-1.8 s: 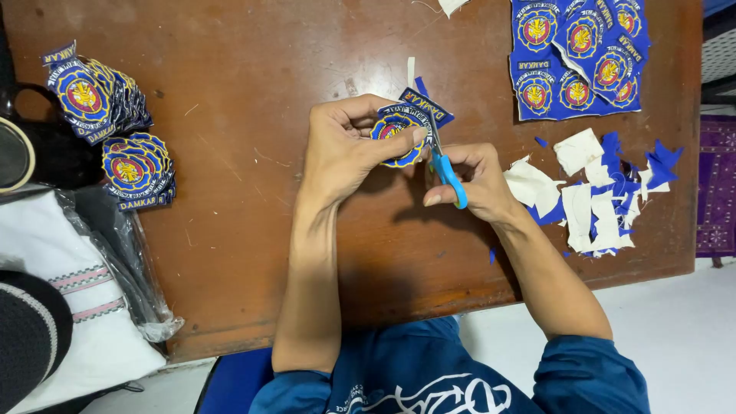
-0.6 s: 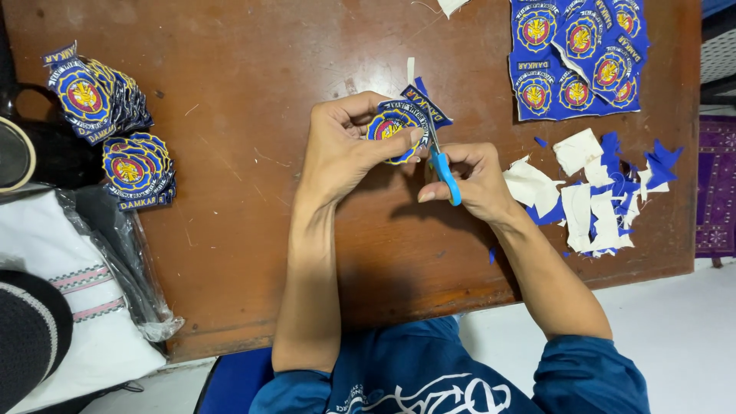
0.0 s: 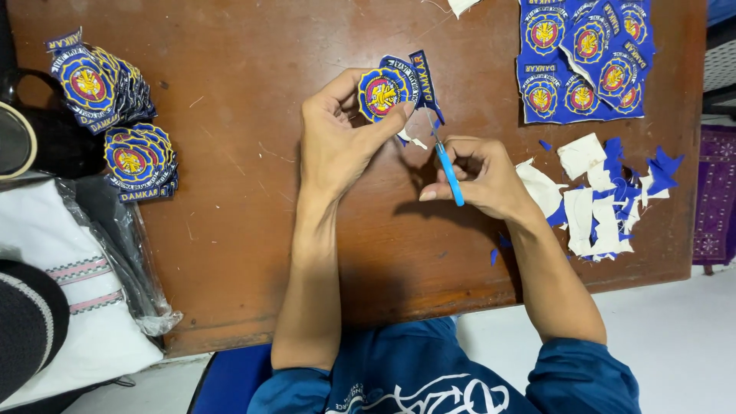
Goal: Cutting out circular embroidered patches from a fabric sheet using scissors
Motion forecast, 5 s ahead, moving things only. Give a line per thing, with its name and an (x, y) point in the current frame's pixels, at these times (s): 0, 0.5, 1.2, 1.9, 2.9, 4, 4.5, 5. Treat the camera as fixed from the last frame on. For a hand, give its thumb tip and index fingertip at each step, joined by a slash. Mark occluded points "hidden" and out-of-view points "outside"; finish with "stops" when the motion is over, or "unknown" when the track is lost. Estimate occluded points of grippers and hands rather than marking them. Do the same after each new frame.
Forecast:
round embroidered DAMKAR patch: (396, 91) (402, 92) (405, 100) (402, 101) stops
left hand: (409, 106)/(395, 90) (417, 104)/(409, 92) (429, 121)/(416, 105) (429, 125)/(417, 108) (428, 128)/(415, 104) stops
right hand: (420, 196)/(453, 186) (420, 195)/(444, 187) (428, 194)/(444, 189) (431, 198)/(444, 194) (442, 201)/(447, 193) stops

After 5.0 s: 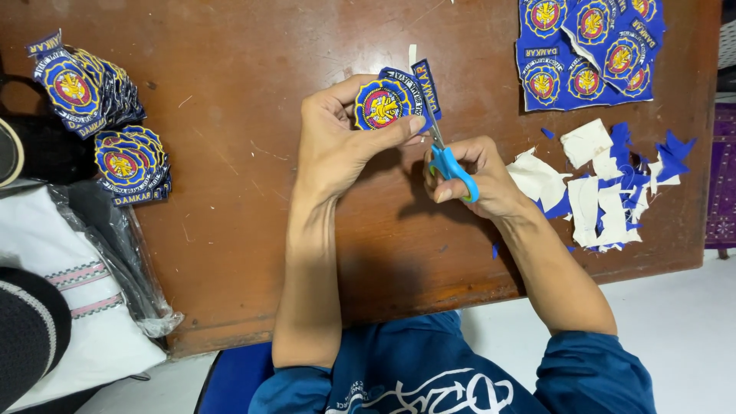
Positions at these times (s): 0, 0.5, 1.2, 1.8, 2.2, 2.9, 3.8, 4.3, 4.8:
round embroidered DAMKAR patch: (394, 101) (396, 100) (397, 101) (384, 93) (422, 117) (422, 124) (429, 140) stops
blue-handled scissors: (444, 154) (445, 154) (445, 154) (458, 151) (528, 118) (532, 103) (455, 146) stops
left hand: (422, 126)/(405, 97) (423, 124)/(407, 97) (424, 125)/(408, 100) (406, 104)/(399, 93) (444, 119)/(432, 106) (430, 100)/(428, 98) (445, 111)/(435, 95) (439, 114)/(430, 99) (437, 111)/(429, 98)
right hand: (434, 198)/(449, 191) (433, 196)/(446, 191) (429, 193)/(456, 188) (447, 198)/(454, 187) (459, 128)/(485, 134) (477, 103)/(493, 122) (427, 179)/(431, 161) stops

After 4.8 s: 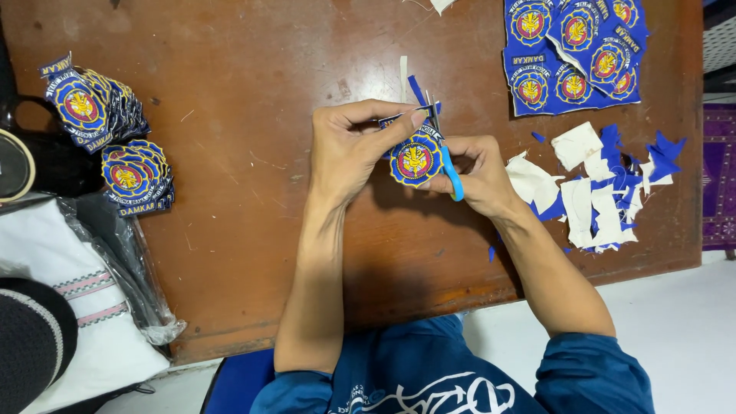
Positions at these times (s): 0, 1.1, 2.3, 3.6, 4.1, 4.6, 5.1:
round embroidered DAMKAR patch: (414, 146) (413, 145) (398, 136) (418, 132) (416, 115) (402, 111) (401, 132)
blue-handled scissors: (443, 151) (441, 149) (441, 146) (497, 116) (472, 141) (458, 160) (455, 194)
left hand: (423, 117)/(416, 105) (422, 116)/(415, 104) (419, 113)/(410, 92) (431, 145)/(427, 101) (413, 122)/(408, 101) (397, 118)/(394, 97) (394, 127)/(395, 124)
right hand: (416, 184)/(419, 166) (403, 181)/(422, 175) (406, 176)/(438, 180) (437, 129)/(458, 126) (438, 179)/(455, 157) (445, 204)/(468, 186) (455, 239)/(482, 206)

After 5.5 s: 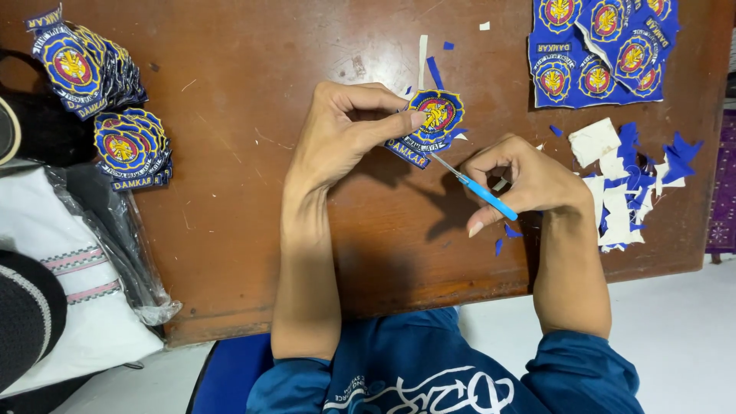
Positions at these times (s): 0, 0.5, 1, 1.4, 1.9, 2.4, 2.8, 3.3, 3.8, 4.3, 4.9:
round embroidered DAMKAR patch: (428, 124) (418, 108) (428, 85) (430, 66) (430, 87) (427, 88) (429, 94) (433, 92) (433, 92) (433, 89) (427, 89)
blue-handled scissors: (471, 185) (498, 169) (510, 124) (472, 133) (465, 139) (464, 141) (464, 142) (467, 142) (466, 140) (464, 139) (459, 137)
left hand: (423, 119)/(422, 110) (411, 110)/(410, 102) (415, 85)/(422, 87) (437, 90)/(424, 73) (445, 105)/(440, 74) (446, 96)/(430, 78) (447, 97)/(429, 82) (458, 96)/(438, 83) (451, 96)/(433, 84) (454, 93)/(433, 84) (449, 96)/(427, 82)
right hand: (469, 232)/(500, 200) (488, 219)/(520, 192) (477, 164)/(490, 144) (440, 172)/(466, 160) (436, 181)/(462, 166) (439, 179)/(457, 164) (437, 180)/(457, 165) (435, 177)/(459, 164) (433, 173)/(459, 162) (430, 173)/(459, 164) (426, 173)/(450, 163)

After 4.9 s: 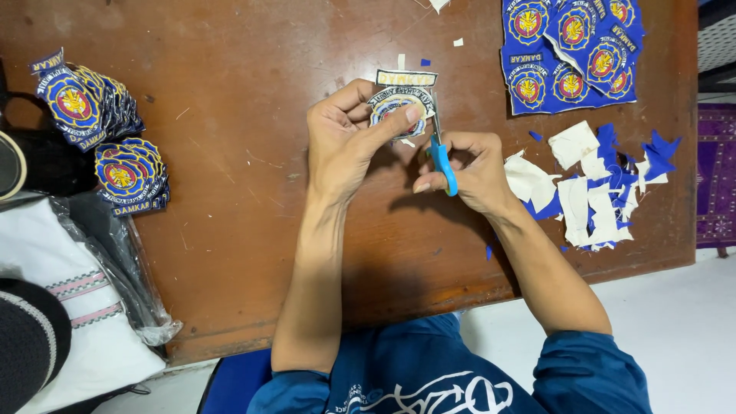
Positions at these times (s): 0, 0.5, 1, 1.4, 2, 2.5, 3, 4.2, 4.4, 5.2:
right hand: (411, 184)/(433, 173) (413, 184)/(429, 172) (409, 186)/(433, 173) (415, 186)/(440, 178) (412, 187)/(438, 179) (416, 189)/(446, 181) (415, 191)/(443, 182) (413, 190)/(441, 183) (414, 189)/(444, 185) (417, 190)/(448, 186)

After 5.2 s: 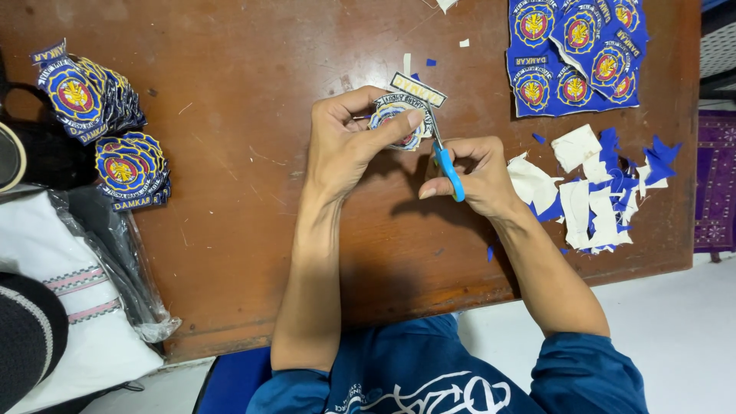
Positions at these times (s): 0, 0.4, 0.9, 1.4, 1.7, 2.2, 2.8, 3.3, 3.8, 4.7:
round embroidered DAMKAR patch: (404, 114) (405, 118) (407, 121) (407, 119) (409, 121) (408, 120) (406, 120) (382, 111) (380, 114) (382, 120)
left hand: (426, 118)/(414, 107) (427, 117)/(414, 108) (434, 121)/(422, 109) (434, 120)/(423, 107) (434, 124)/(423, 111) (438, 123)/(424, 111) (437, 124)/(426, 111) (398, 107)/(388, 106) (399, 105)/(373, 133) (403, 111)/(365, 137)
right hand: (421, 190)/(452, 186) (419, 193)/(449, 187) (417, 193)/(441, 186) (416, 190)/(441, 184) (414, 192)/(438, 184) (414, 189)/(445, 185) (416, 187)/(447, 183) (421, 211)/(444, 195) stops

